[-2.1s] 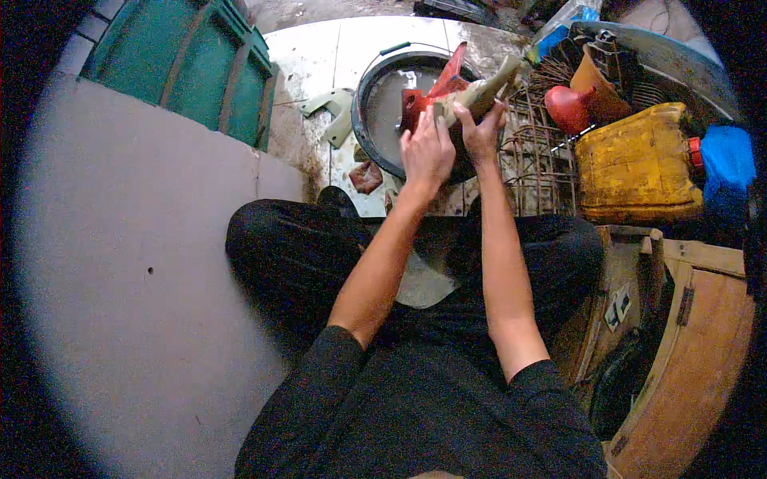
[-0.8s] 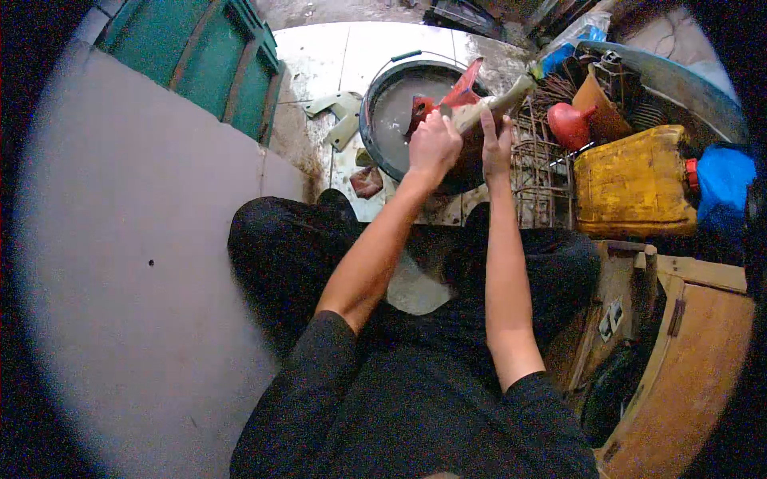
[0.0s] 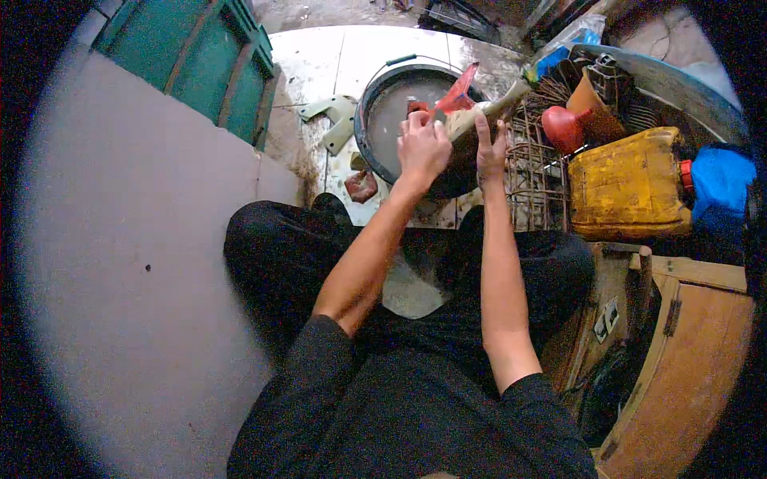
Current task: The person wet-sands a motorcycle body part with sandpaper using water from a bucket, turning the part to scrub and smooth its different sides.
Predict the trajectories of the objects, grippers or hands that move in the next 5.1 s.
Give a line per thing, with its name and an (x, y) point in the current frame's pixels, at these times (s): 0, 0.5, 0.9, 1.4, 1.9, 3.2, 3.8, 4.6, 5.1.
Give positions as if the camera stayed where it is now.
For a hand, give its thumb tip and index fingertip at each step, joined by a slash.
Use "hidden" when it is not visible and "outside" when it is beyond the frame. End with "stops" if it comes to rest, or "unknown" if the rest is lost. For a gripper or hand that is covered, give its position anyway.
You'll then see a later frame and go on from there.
red and beige motorcycle body panel: (463, 119) (460, 120) (459, 122) (462, 121) (466, 116) (463, 120) (446, 122) (463, 117) (463, 115)
left hand: (439, 126)/(433, 128) (440, 132)/(436, 134) (434, 136)/(429, 141) (461, 137)/(458, 118) (470, 151)/(471, 122) (477, 146)/(476, 118) (512, 130)/(520, 98) (484, 135)/(484, 99) (487, 144)/(492, 109)

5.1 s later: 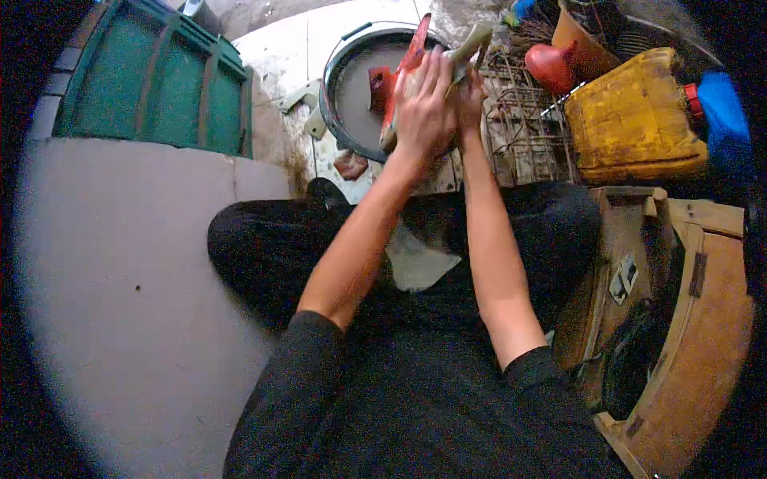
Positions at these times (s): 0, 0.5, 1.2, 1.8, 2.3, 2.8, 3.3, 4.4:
red and beige motorcycle body panel: (429, 72) (428, 73) (411, 82) (417, 78) (413, 82) (406, 81) (416, 75) (440, 72)
left hand: (452, 95)/(446, 56) (454, 95)/(450, 56) (485, 56)/(490, 26) (505, 46)/(503, 17) (496, 54)/(493, 25) (479, 63)/(491, 32) (480, 84)/(486, 55) (441, 111)/(449, 77)
right hand: (457, 72)/(453, 67) (465, 72)/(458, 64) (446, 70)/(456, 59) (445, 81)/(458, 67) (443, 78)/(453, 62) (444, 81)/(456, 70) (445, 79)/(457, 71) (458, 81)/(459, 83)

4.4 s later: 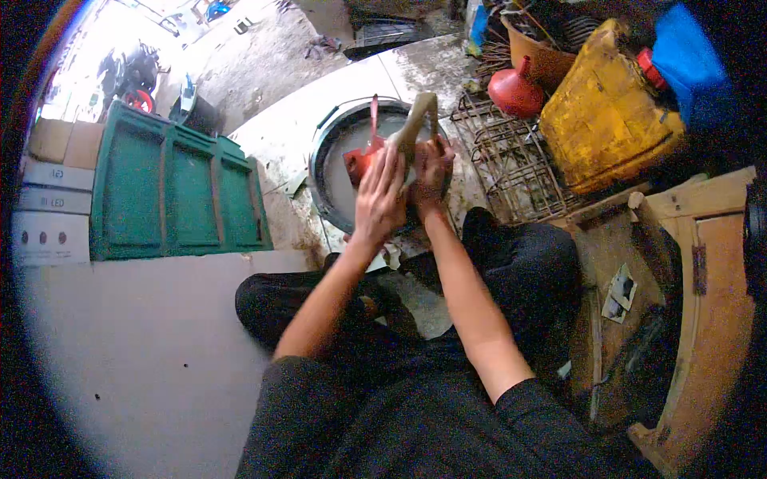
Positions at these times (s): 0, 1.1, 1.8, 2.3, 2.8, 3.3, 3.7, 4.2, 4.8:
red and beige motorcycle body panel: (400, 144) (383, 159) (376, 164) (391, 159) (385, 156) (377, 159) (390, 151) (379, 159) (386, 153)
left hand: (403, 186)/(400, 154) (360, 197)/(367, 197) (383, 198)/(370, 179) (380, 188)/(370, 171) (377, 167)/(373, 151) (379, 169)/(376, 155) (375, 167)/(373, 154) (376, 173)/(372, 154) (380, 166)/(376, 150)
right hand: (418, 148)/(422, 147) (377, 172)/(422, 137) (375, 152)/(424, 126) (411, 115)/(422, 119) (397, 124)/(413, 116) (389, 126)/(403, 124) (408, 125)/(424, 122) (391, 129)/(400, 123) (401, 131)/(415, 121)

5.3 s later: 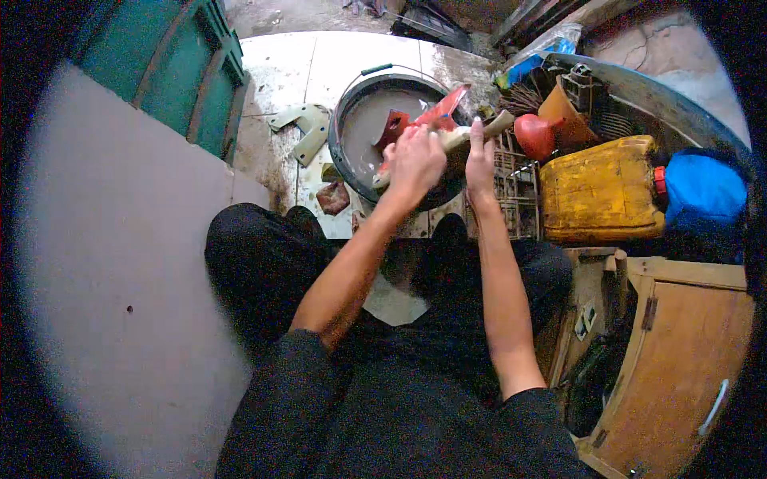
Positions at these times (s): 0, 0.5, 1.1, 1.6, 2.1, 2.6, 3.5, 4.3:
small gray piece of sandpaper: hidden hidden hidden hidden hidden (471, 116) (457, 128) (454, 123)
left hand: (436, 139)/(428, 129) (442, 138)/(431, 124) (456, 144)/(453, 128) (466, 152)/(471, 128) (472, 143)/(481, 126) (474, 139)/(482, 122) (454, 155)/(467, 137) (458, 149)/(467, 128)
right hand: (481, 118)/(471, 116) (471, 121)/(459, 129) (483, 123)/(465, 123) (488, 128)/(472, 127) (497, 130)/(467, 120) (501, 132)/(470, 119) (488, 129)/(469, 121) (493, 129)/(476, 120)

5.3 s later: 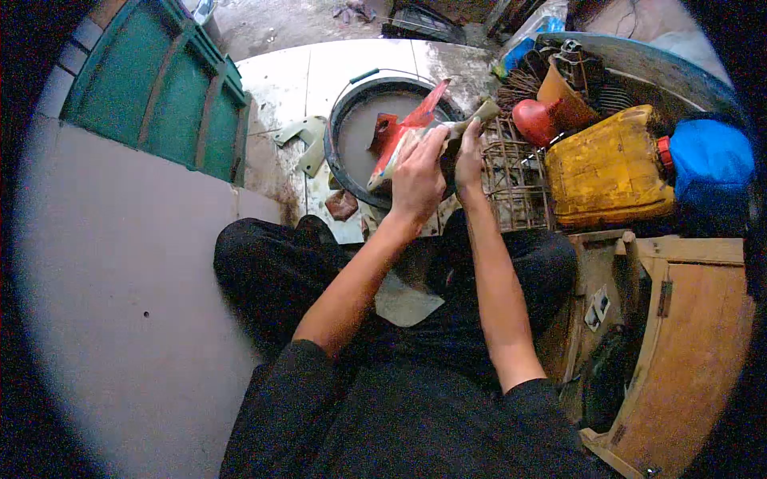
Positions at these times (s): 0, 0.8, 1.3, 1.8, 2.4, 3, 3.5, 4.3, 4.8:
small gray piece of sandpaper: (435, 127) hidden hidden (414, 136) (431, 142) (413, 134) (415, 135) (419, 150) (409, 148)
left hand: (438, 151)/(447, 125) (442, 150)/(449, 125) (438, 154)/(446, 127) (418, 156)/(416, 137) (440, 160)/(427, 135) (421, 143)/(405, 132) (421, 145)/(406, 134) (424, 156)/(410, 137) (422, 154)/(390, 140)

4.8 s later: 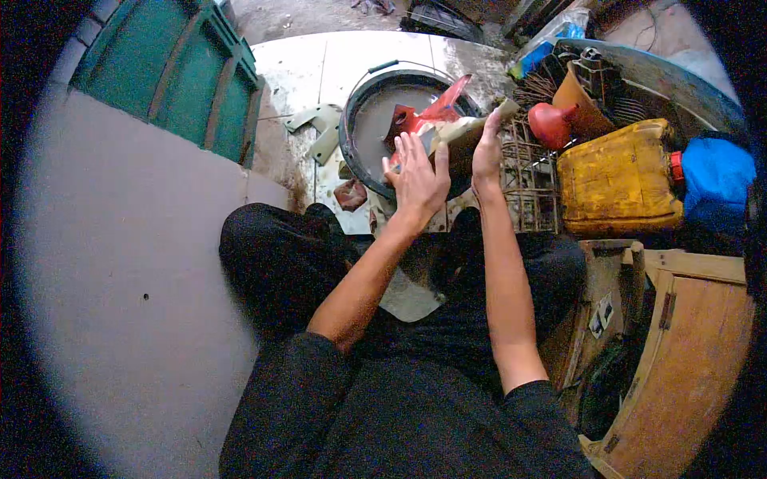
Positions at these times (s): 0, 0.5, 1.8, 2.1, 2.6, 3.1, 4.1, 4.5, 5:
red and beige motorcycle body panel: (447, 132) (445, 130) (447, 131) (438, 126) (448, 124) (456, 109) (441, 125) stops
left hand: (440, 148)/(408, 132) (456, 158)/(432, 131) (437, 154)/(420, 130) (469, 151)/(448, 116) (459, 148)/(442, 122) (423, 114)/(424, 103) (416, 111)/(412, 94) (428, 126)/(421, 98) (425, 125)/(416, 103)
right hand: (498, 115)/(489, 110) (499, 116)/(493, 107) (500, 111)/(466, 109) (493, 111)/(476, 107) (500, 110)/(470, 110) (499, 93)/(469, 90) (456, 120)/(468, 129) (464, 100)/(461, 132) (470, 93)/(464, 136)

